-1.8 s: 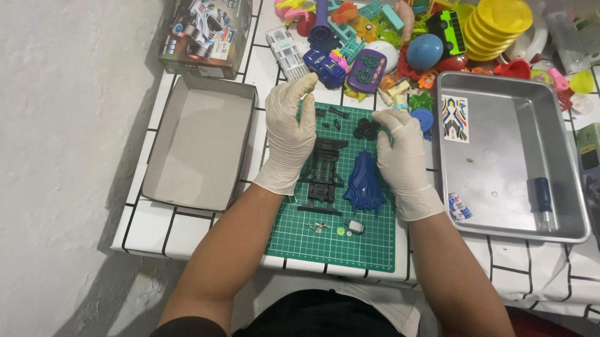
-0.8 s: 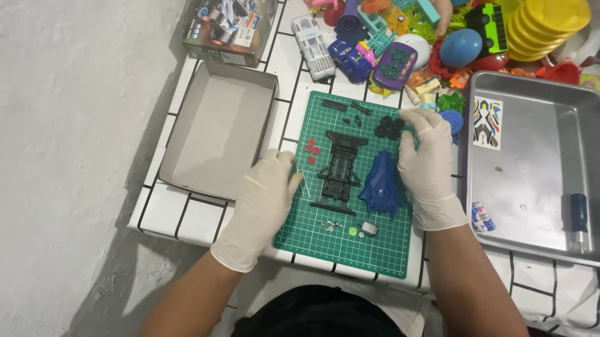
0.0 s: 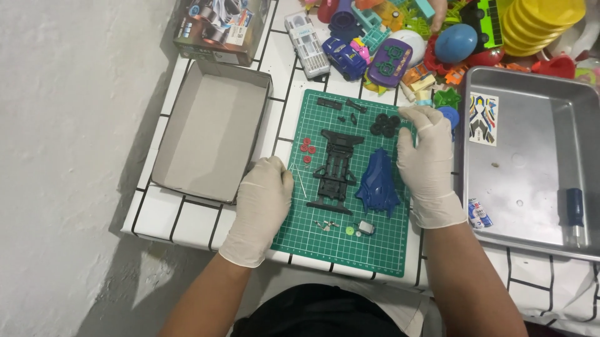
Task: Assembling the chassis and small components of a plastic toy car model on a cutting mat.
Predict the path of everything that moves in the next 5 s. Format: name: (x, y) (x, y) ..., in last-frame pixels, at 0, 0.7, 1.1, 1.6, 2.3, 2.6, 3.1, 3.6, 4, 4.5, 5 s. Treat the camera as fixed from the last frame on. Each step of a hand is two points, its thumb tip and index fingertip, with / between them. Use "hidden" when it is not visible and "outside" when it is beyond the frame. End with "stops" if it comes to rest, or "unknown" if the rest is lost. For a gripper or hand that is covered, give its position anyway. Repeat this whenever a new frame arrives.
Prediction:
black toy wheel: (389, 132) (390, 130) (390, 130) (386, 129) (375, 125) (373, 127) (374, 127) (375, 126) (378, 126) (381, 124) (375, 121)
thin metal axle: (292, 174) (360, 102) (359, 100) (354, 99) (362, 116) (363, 120) (363, 120) (365, 118) (367, 118) (370, 119) (358, 112)
left hand: (286, 175)/(285, 184) (362, 105)/(359, 104) (357, 108)/(359, 95) (350, 101)/(355, 89) (356, 107)/(355, 103) (360, 111)/(361, 105) (361, 112)/(361, 107) (360, 111)/(360, 107) (363, 113)/(363, 110) (367, 114)/(367, 111) (358, 106)/(356, 105)
right hand: (405, 130)/(400, 111) (390, 140)/(390, 127) (391, 142)/(391, 130) (390, 141)/(392, 129) (371, 136)/(378, 109) (370, 138)/(376, 112) (370, 138)/(376, 111) (371, 137)/(377, 113) (374, 136)/(382, 113) (378, 135)/(386, 115) (366, 135)/(382, 105)

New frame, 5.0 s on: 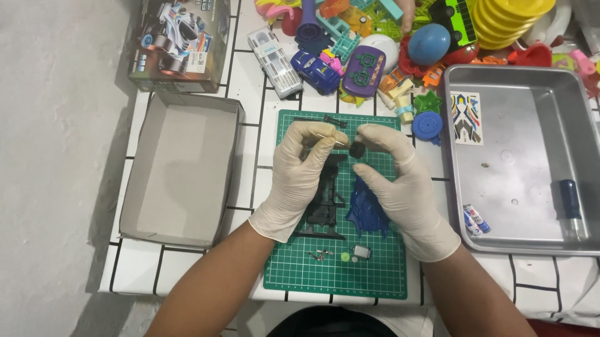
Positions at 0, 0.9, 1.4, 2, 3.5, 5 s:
black toy wheel: (357, 150) (381, 145) (374, 144) hidden hidden hidden
black toy wheel: (360, 144) (360, 144) (360, 144) (360, 144) (380, 146) (366, 156)
thin metal axle: (337, 142) (391, 143) hidden hidden hidden hidden
thin metal axle: hidden hidden (290, 224) (290, 224) (357, 148) (356, 151)
left hand: (337, 136)/(334, 135) (336, 137)/(334, 122) (299, 121)/(300, 108) (280, 206)/(282, 213) (345, 147)/(356, 142) (348, 148)/(354, 155)
right hand: (350, 162)/(362, 130) (382, 151)/(380, 144) (379, 147)/(381, 134) (365, 158)/(356, 141) (378, 149)/(383, 131) (364, 162)/(372, 142)

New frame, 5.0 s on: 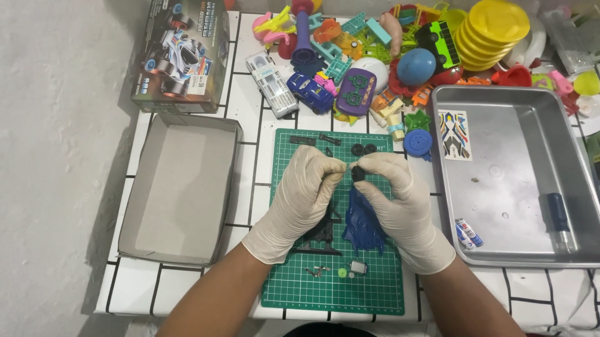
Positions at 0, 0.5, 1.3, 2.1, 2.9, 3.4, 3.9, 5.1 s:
black toy wheel: (358, 173) (358, 173) (393, 156) (380, 161) stops
thin metal axle: (347, 169) (349, 170) (402, 154) (391, 154) stops
small copper battery contact: (322, 270) (322, 270) (322, 270) (322, 270) (322, 270) (322, 270) (321, 270) (356, 185)
left hand: (340, 166)/(345, 173) (342, 167)/(347, 174) (328, 166)/(322, 137) (337, 172)/(338, 166) (333, 183)/(333, 174) (343, 173)/(332, 171) (340, 175)/(331, 174) (345, 187)/(336, 197)
right hand: (356, 179)/(363, 160) (355, 180)/(358, 158) (389, 162)/(392, 147) (396, 174)/(393, 151) (439, 165)/(446, 155) (332, 267)/(330, 259) (322, 272)/(328, 271) (361, 183)/(368, 173)

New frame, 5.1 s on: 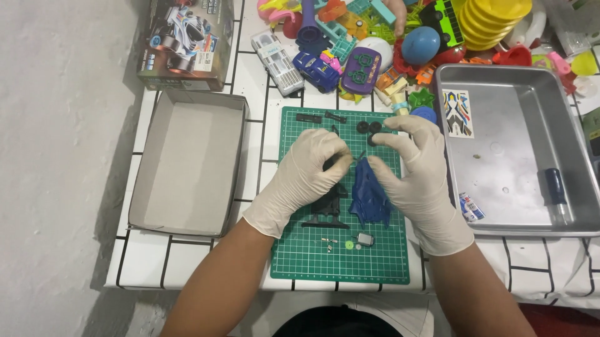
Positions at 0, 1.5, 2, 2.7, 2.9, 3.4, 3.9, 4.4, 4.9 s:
small copper battery contact: (364, 154) (357, 164) (353, 174) (328, 189) (327, 191) (325, 194) (323, 197) (321, 201) (327, 200)
left hand: (353, 155)/(344, 165) (360, 153)/(359, 152) (341, 143)/(337, 138) (321, 172)/(327, 152) stops
right hand: (369, 151)/(376, 141) (356, 165)/(361, 165) (351, 171)/(355, 171) (331, 196)/(340, 202) (331, 196)/(340, 201) (330, 193)/(338, 200) (332, 199)/(334, 202) (329, 204)/(333, 204) (338, 200)/(336, 193)

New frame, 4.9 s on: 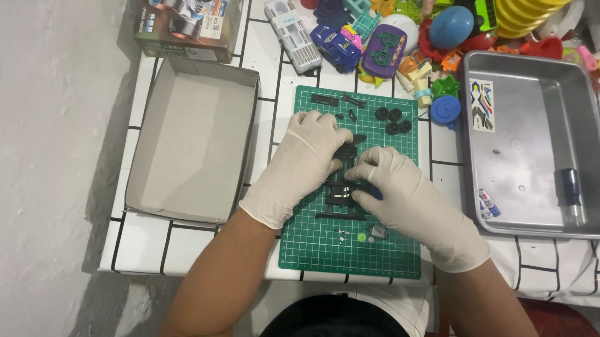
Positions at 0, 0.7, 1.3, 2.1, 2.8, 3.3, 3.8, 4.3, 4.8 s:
small copper battery contact: (341, 240) (341, 240) (341, 240) (384, 150) (386, 150) (384, 151) (387, 152) (385, 153) (371, 163)
left hand: (339, 161)/(346, 142) (343, 156)/(345, 141) (339, 160)/(347, 140) (370, 135)/(378, 124) (392, 146)/(392, 140) (395, 143)/(389, 141) (397, 160)/(401, 128) (393, 155)/(394, 138) (365, 140)/(371, 115)
right hand: (357, 193)/(355, 185) (351, 206)/(343, 198) (352, 226)/(350, 221) (388, 155)/(390, 157) (390, 153)/(386, 147) (389, 154)/(390, 154) (395, 150)/(396, 151) (387, 153)/(394, 151) (374, 161)/(377, 159)

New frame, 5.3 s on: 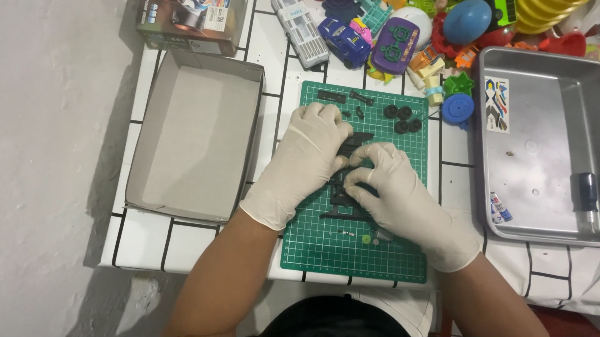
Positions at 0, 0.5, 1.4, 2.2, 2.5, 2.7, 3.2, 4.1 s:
left hand: (348, 158)/(346, 139) (344, 158)/(344, 139) (338, 159)/(341, 142) (333, 159)/(340, 143) (332, 158)/(339, 144) (332, 158)/(339, 144) (336, 160)/(340, 143) (338, 160)/(340, 141)

